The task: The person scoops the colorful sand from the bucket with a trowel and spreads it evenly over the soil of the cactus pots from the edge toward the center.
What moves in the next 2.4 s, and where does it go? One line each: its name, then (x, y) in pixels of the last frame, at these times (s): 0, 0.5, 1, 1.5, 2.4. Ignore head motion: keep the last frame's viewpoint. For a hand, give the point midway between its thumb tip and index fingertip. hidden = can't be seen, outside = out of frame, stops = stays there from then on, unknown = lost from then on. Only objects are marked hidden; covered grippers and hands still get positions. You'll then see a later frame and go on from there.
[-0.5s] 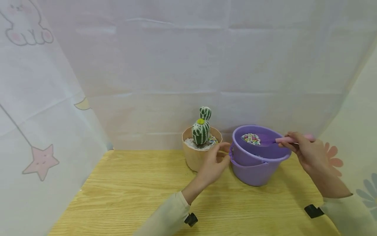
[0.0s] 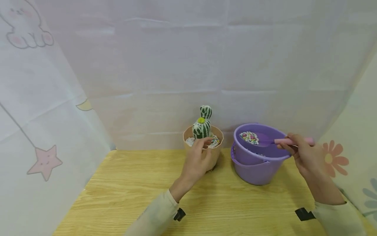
purple trowel with pink handle: (272, 141) (272, 141) (261, 138) (254, 136) (237, 138)
left hand: (206, 144) (186, 135) (181, 133) stops
right hand: (280, 136) (280, 134) (270, 131) (260, 129) (241, 130)

